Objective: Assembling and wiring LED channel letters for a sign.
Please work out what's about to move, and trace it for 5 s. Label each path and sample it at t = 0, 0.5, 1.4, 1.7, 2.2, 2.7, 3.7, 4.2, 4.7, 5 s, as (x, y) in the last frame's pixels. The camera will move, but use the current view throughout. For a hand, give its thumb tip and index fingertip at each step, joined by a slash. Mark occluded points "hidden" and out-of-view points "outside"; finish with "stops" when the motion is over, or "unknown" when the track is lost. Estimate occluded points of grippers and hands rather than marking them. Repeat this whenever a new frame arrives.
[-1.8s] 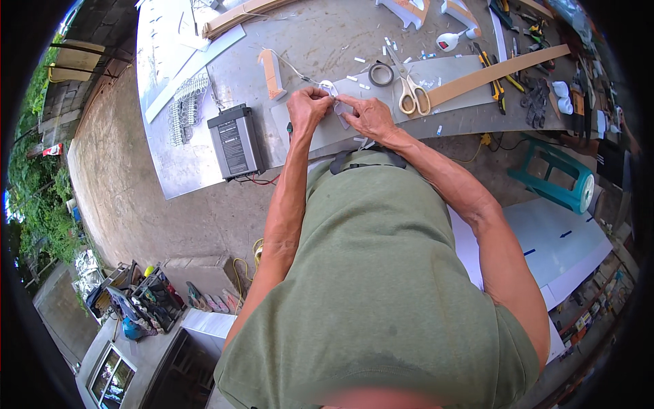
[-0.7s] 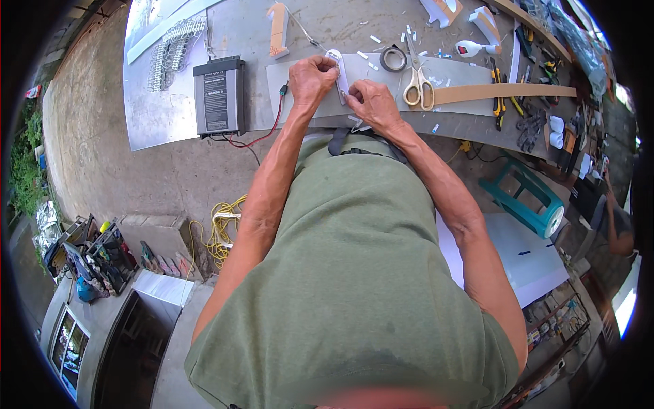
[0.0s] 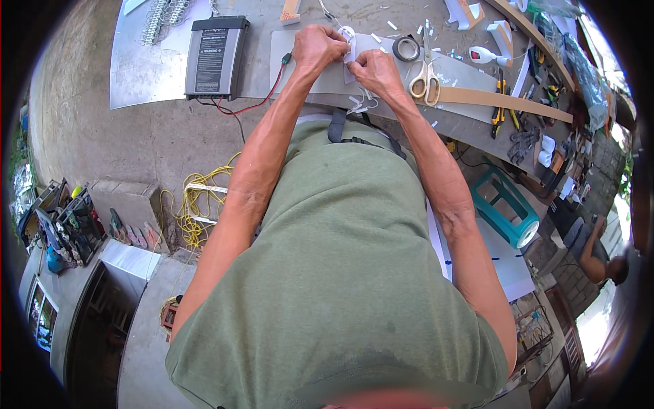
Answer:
short string of white LED modules: (360, 103) (361, 103) (359, 101) (360, 101) (359, 100) (357, 102) (354, 83) (352, 73) (359, 77) (358, 81)
left hand: (345, 47)/(342, 43) (348, 47)/(342, 43) (347, 45)/(346, 41) (346, 47)/(346, 42) (347, 61)/(348, 50) stops
right hand: (351, 67)/(356, 69) (353, 62)/(358, 69) (353, 60)/(354, 70) (353, 60)/(354, 70) (354, 59)/(353, 69) (359, 81)/(367, 83) (360, 79)/(352, 75) (360, 78)/(354, 73) (360, 100)/(358, 78) (361, 108)/(358, 80)

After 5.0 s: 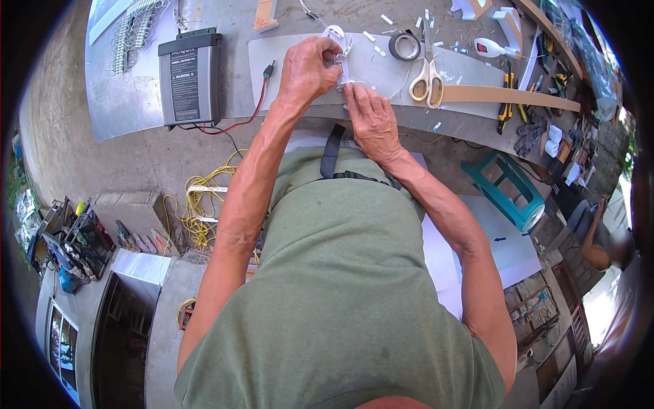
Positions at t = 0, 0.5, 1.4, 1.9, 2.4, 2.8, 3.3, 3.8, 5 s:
short string of white LED modules: (352, 84) (352, 84) (359, 106) (349, 103) (348, 101) (344, 99) (344, 100) (331, 105) (358, 101)
left hand: (337, 66)/(336, 49) (337, 67)/(337, 49) (339, 74)/(337, 60) (340, 74)/(336, 60) (340, 73)/(331, 59) (338, 73)/(327, 62) (337, 74)/(327, 64) (338, 73)/(327, 63) (340, 68)/(332, 58)
right hand: (357, 113)/(351, 83) (358, 112)/(349, 84) (366, 80)/(366, 68) (344, 52)/(347, 46) (342, 49)/(344, 42) (338, 47)/(340, 41) (359, 57)/(355, 54) (340, 93)/(343, 89) (349, 78)/(349, 80)

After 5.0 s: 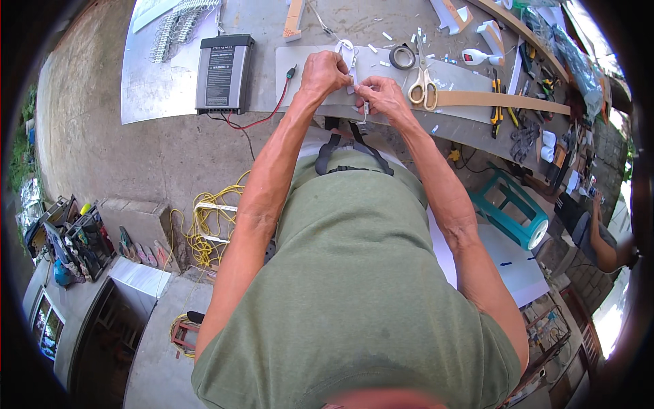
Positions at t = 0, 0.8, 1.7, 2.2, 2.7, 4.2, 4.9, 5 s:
white letter-shaped backing piece: (349, 64) (355, 71) (351, 59) (351, 59) (351, 59) (351, 59) (348, 51) (347, 51)
short string of white LED modules: (365, 109) (393, 106) (382, 41) (380, 43) (384, 42) (377, 43) stops
cream-handled scissors: (423, 81) (423, 81) (422, 76) (425, 86) (410, 87) (392, 76) (436, 65) (436, 65)
left hand: (349, 81)/(342, 73) (363, 75)/(367, 57) (360, 41)/(356, 39) (352, 46)/(354, 39) (357, 41)/(354, 27) (368, 44)/(362, 32) (351, 63)/(333, 55) (355, 66)/(335, 57)
right hand: (356, 87)/(356, 92) (369, 75)/(368, 75) (414, 90)/(425, 89) (425, 104)/(433, 100) (401, 105)/(402, 101) (388, 93)/(388, 94) (394, 69)/(398, 62) (378, 64)/(382, 57)

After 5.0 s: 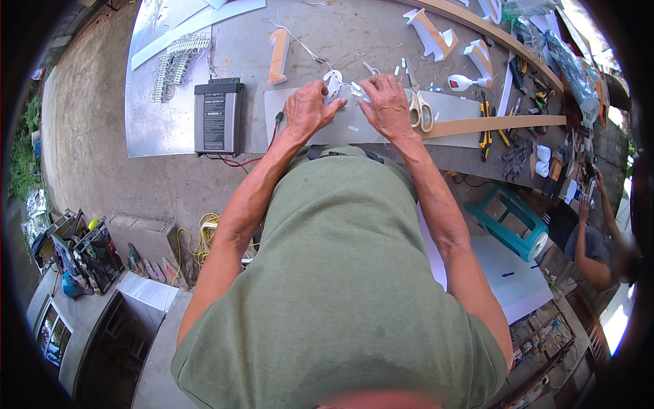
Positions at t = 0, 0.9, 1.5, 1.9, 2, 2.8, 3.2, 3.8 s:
short string of white LED modules: (360, 85) (388, 63) stops
left hand: (341, 102)/(323, 94) (323, 106)/(322, 108) (325, 107)/(326, 109) (325, 107)/(327, 108) (326, 106)/(327, 107) (310, 104)/(308, 102) (315, 99)/(312, 95) (319, 97)/(316, 93)
right hand: (363, 100)/(367, 92) (339, 98)/(338, 102) (326, 97)/(327, 99) (329, 97)/(328, 100) (340, 97)/(337, 99) (333, 98)/(321, 82) (340, 97)/(332, 76) (337, 97)/(330, 81)

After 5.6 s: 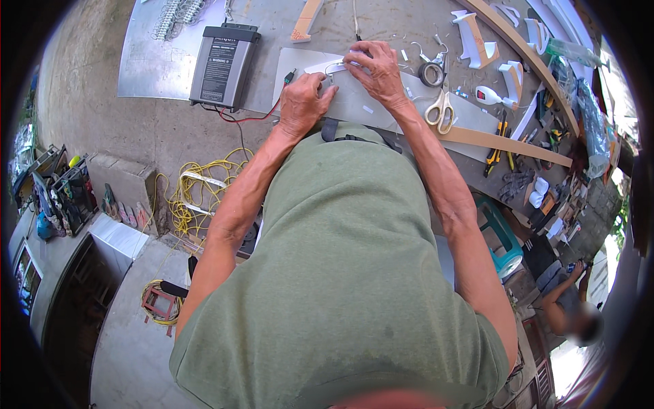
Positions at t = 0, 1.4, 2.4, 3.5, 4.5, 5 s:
white letter-shaped backing piece: (328, 66) (335, 64) (338, 63) (339, 63) (355, 63) (361, 61)
left hand: (335, 88)/(324, 81) (332, 69)/(329, 61) (332, 67)/(329, 63) (330, 78)/(327, 55) (341, 86)/(331, 79) (362, 93)/(365, 86)
right hand: (348, 66)/(347, 59) (345, 68)/(344, 61) (348, 69)/(348, 61) (350, 72)/(349, 52) (361, 85)/(365, 79) (375, 80)/(377, 77)

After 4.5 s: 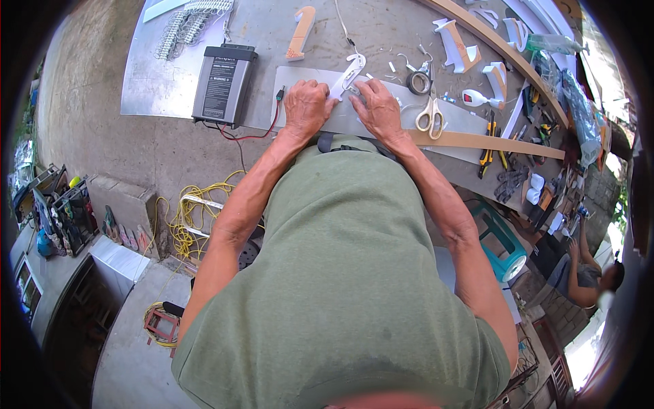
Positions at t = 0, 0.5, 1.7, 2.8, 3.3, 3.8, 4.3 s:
white letter-shaped backing piece: (346, 79) (352, 77) (355, 70) (355, 69) (362, 70) (372, 78) (373, 80)
left hand: (335, 101)/(325, 96) (355, 107)/(357, 101) (360, 94)/(355, 99) (360, 93)/(358, 96) (354, 82)/(359, 72) (354, 72)/(365, 60) (356, 75)/(356, 71)
right hand: (354, 100)/(357, 94) (367, 95)/(368, 91) (361, 84)/(359, 88) (379, 96)/(378, 85) (375, 96)/(376, 89) (389, 92)/(389, 87) (392, 98)/(393, 93)

